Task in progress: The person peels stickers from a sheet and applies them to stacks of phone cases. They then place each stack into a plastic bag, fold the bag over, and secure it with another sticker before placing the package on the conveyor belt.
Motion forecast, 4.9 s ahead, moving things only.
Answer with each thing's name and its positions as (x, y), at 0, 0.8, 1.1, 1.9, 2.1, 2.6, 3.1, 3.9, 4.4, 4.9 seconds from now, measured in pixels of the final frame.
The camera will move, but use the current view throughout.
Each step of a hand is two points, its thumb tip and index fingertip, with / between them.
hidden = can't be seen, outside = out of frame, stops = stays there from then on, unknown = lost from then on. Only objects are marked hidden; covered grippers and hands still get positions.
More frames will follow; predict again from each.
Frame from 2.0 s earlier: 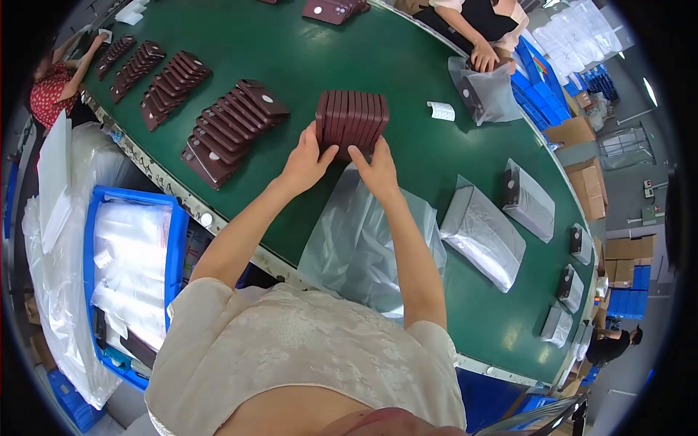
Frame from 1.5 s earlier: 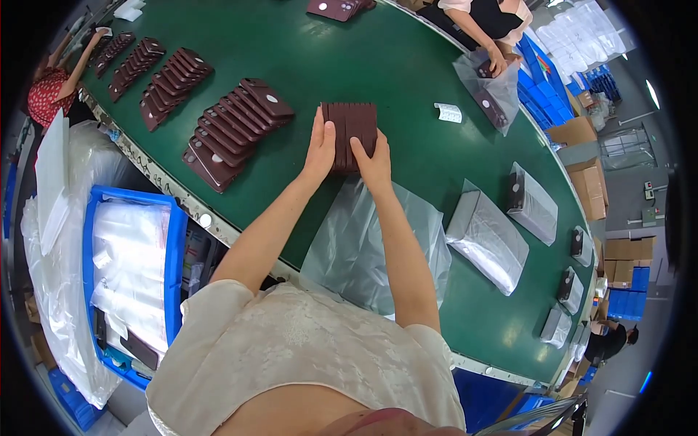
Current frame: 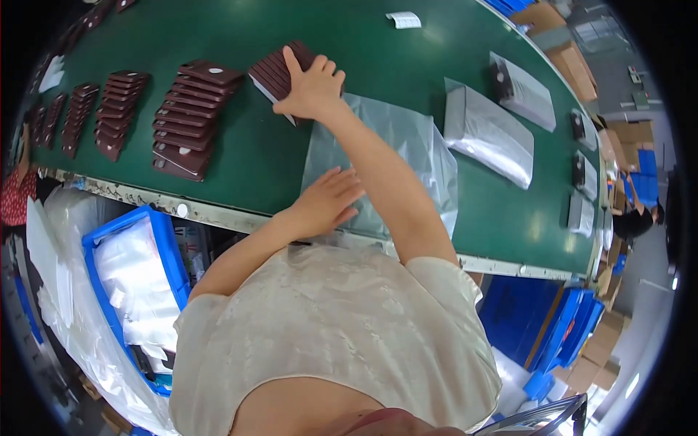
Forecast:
thick stack of maroon phone cases: (284, 78) (376, 128) (381, 137) (328, 98) (322, 95) (335, 50) (337, 79) (337, 96) (359, 87) (359, 87)
thick stack of maroon phone cases: (194, 119) (194, 119) (194, 119) (194, 119) (194, 119) (194, 119) (194, 119) (194, 119) (193, 127) (212, 98)
translucent plastic bag: (382, 166) (315, 111) (323, 105) (352, 100) (346, 95) (328, 96) (318, 125) (329, 128) (350, 124) (350, 124)
left hand: (336, 192)/(345, 170) (328, 133)/(324, 123) (321, 96)/(318, 101) (310, 137)/(292, 120) (293, 123)/(299, 125) (274, 147)/(268, 159) (252, 193)/(246, 203) (314, 135)/(300, 107) (197, 178)/(186, 164) (200, 117)/(189, 114)
right hand: (282, 109)/(296, 49) (378, 163)/(402, 106) (374, 175)/(399, 123) (320, 132)/(350, 82) (309, 127)/(341, 75) (326, 80)/(350, 30) (321, 114)/(354, 65) (323, 142)/(376, 111) (316, 155)/(318, 144) (201, 90)/(220, 66)

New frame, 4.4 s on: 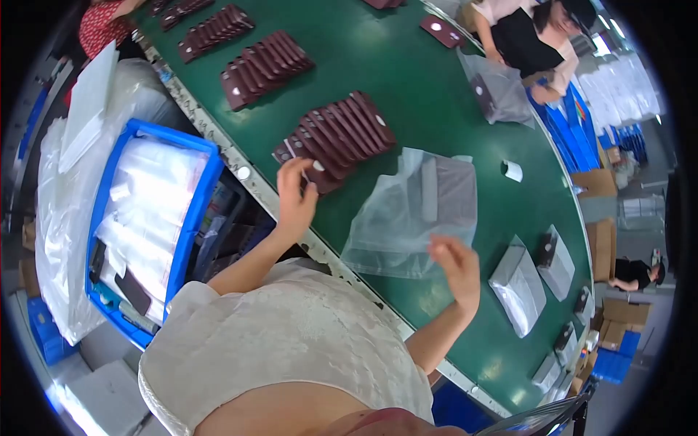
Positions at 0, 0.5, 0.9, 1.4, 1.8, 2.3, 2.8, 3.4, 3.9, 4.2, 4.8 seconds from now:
thick stack of maroon phone cases: (336, 140) (351, 126) (361, 116) (344, 141) (347, 144) (349, 147) (347, 145) (356, 156) (357, 152) (358, 155) (443, 300)
translucent plastic bag: (417, 214) (417, 214) (417, 214) (417, 214) (417, 214) (417, 214) (417, 214) (417, 214) (417, 214) (417, 214) (438, 232)
left hand: (315, 184)/(316, 165) (340, 134)/(327, 123) (343, 133)/(331, 99) (328, 139)/(312, 108) (325, 123)/(323, 111) (332, 152)/(320, 131) (338, 162)/(320, 136) (328, 151)/(336, 167) (321, 170)/(322, 152) (331, 181)/(332, 168) (405, 261)/(410, 253)
right hand: (432, 241)/(431, 232) (364, 118)/(383, 111) (359, 134)/(395, 117) (353, 145)/(379, 131) (353, 146)/(376, 134) (357, 151)/(381, 137) (354, 153)/(383, 138) (332, 174)/(368, 136) (404, 156)/(396, 139) (341, 177)/(383, 147) (441, 329)/(466, 283)

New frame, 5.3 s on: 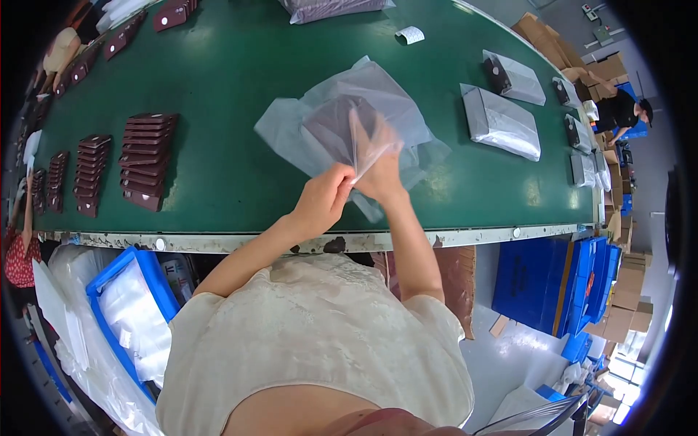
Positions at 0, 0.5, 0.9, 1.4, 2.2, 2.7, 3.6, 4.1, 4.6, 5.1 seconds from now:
thick stack of maroon phone cases: (341, 128) (253, 119) (266, 116) (274, 85) stops
thin stack of maroon phone cases: (149, 136) (149, 136) (149, 136) (149, 136) (152, 118) (242, 184) (347, 127) (286, 132) (262, 136) (256, 133)
translucent plastic bag: (352, 129) (276, 129) (283, 128) (269, 101) (273, 91) (273, 91) (286, 92) (276, 88) (283, 100) (291, 100)
left hand: (351, 182)/(350, 177) (234, 191)/(234, 194) (214, 143)/(224, 150) (211, 126)/(214, 128) (189, 173)/(196, 166) (234, 197)/(224, 160) (290, 135)/(282, 132) (258, 121)/(253, 119) (262, 152)/(257, 151) (254, 167)/(250, 163)
right hand: (340, 166)/(356, 113) (224, 144)/(239, 96) (222, 137)/(233, 95) (244, 137)/(248, 109) (162, 125)/(165, 97) (259, 193)/(256, 139) (357, 140)/(383, 131) (286, 145)/(311, 129) (264, 156)/(287, 133) (260, 162)/(278, 137)

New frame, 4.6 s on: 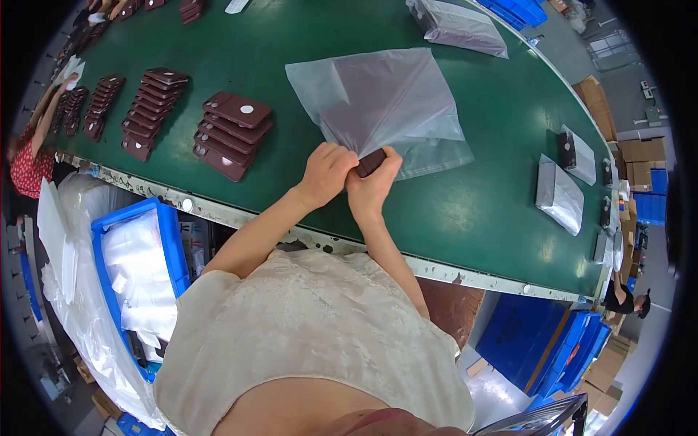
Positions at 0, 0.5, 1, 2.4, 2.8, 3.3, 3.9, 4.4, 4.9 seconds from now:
thick stack of maroon phone cases: (408, 81) (408, 81) (408, 81) (420, 85) (426, 82) (425, 79) (420, 68) (417, 76) (417, 80)
thick stack of maroon phone cases: (364, 85) (364, 85) (364, 85) (369, 76) (378, 70) (377, 66) (369, 55) (367, 62) (374, 68)
thin stack of maroon phone cases: (354, 142) (347, 135) (330, 100) (327, 79) (332, 65) (334, 57) (328, 50) (329, 56) (343, 60)
thin stack of maroon phone cases: (232, 134) (232, 134) (232, 134) (232, 134) (232, 134) (232, 134) (232, 134) (232, 134) (269, 138)
translucent plastic bag: (382, 111) (385, 112) (380, 114) (374, 109) (377, 98) (376, 95) (381, 66) (377, 68) (387, 70)
thin adhesive backing strip: hidden hidden hidden (417, 148) (439, 287) hidden hidden hidden hidden
left hand: (352, 159)/(349, 157) (333, 168)/(331, 163) (321, 171)/(318, 170) (369, 125)/(391, 114) (361, 118)/(387, 115) (298, 109)/(319, 110) (310, 54)/(295, 64) (302, 60)/(295, 55) (228, 172)/(238, 173)
right hand: (349, 162)/(380, 148) (341, 165)/(368, 147) (328, 138)/(350, 133) (405, 179)/(409, 176) (440, 302)/(443, 306) (454, 154)/(447, 140) (469, 88)/(463, 92) (450, 99)/(454, 95) (262, 147)/(254, 111)

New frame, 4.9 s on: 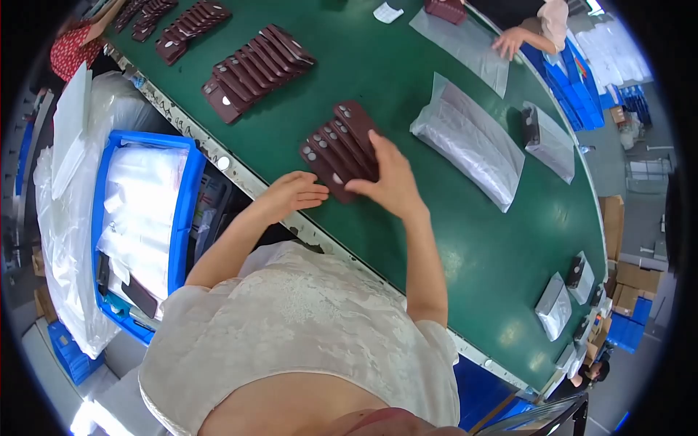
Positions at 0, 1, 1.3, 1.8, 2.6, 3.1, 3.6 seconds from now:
thin stack of maroon phone cases: (342, 152) (356, 150) (370, 154) (374, 156) (429, 208) (384, 146) (404, 105)
translucent plastic bag: hidden hidden (132, 209) (136, 200) (340, 162) (363, 148) (363, 136)
left hand: (311, 173)/(318, 177) (322, 111)/(325, 104) (163, 176)/(156, 174) (127, 184)/(129, 186) (408, 139)/(402, 142) (400, 187)/(404, 167) (292, 220)/(290, 216)
right hand: (363, 171)/(376, 135) (366, 166)/(397, 150) (370, 170)/(401, 153) (374, 173)/(401, 158) (424, 231)/(446, 224) (380, 172)/(407, 169) (388, 113)/(416, 117)

